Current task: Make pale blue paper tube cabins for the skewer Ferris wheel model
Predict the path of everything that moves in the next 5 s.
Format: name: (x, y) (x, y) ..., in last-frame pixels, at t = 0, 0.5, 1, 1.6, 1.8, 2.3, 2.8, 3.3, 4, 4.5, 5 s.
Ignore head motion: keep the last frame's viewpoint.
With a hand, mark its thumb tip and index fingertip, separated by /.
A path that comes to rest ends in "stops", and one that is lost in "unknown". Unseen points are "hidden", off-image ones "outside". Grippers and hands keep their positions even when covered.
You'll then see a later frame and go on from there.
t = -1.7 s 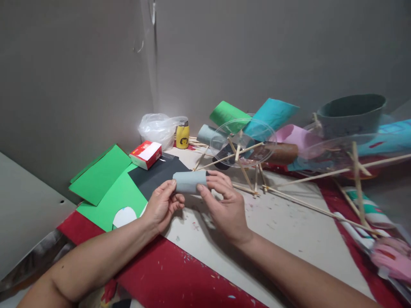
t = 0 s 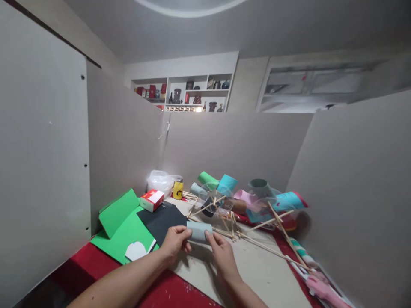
pale blue paper tube: (199, 232) (200, 236) (208, 231) (208, 228) (207, 231) (207, 232) (210, 233) (219, 235) (219, 236) (215, 225) (223, 223)
left hand: (194, 230)/(194, 237) (196, 232)/(193, 236) (203, 229)/(197, 230) (202, 228)/(197, 229) (203, 227)/(199, 228) (202, 228)/(198, 231) (205, 231)/(202, 235) (206, 238)/(204, 230) (147, 259)/(145, 241) (202, 223)/(200, 219) (218, 219)/(215, 225)
right hand: (205, 231)/(200, 232) (209, 232)/(204, 240) (218, 229)/(214, 238) (216, 229)/(212, 236) (215, 229)/(212, 237) (219, 229)/(210, 236) (214, 232)/(211, 234) (222, 233)/(221, 232) (221, 234)/(223, 235) (219, 227)/(218, 224) (227, 224)/(225, 225)

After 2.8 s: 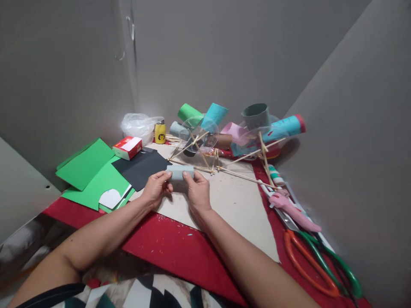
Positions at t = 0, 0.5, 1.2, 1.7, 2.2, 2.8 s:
pale blue paper tube: (180, 174) (190, 173) (190, 174) (182, 167) (194, 162) (191, 170)
left hand: (174, 173)/(173, 176) (175, 179)/(175, 172) (118, 205)/(116, 190) (164, 168)/(165, 163) (186, 160)/(185, 166) (185, 168)/(183, 175)
right hand: (185, 172)/(182, 173) (194, 171)/(193, 170) (193, 172)/(195, 172) (188, 167)/(189, 164) (198, 163)/(196, 163) (196, 169)/(194, 174)

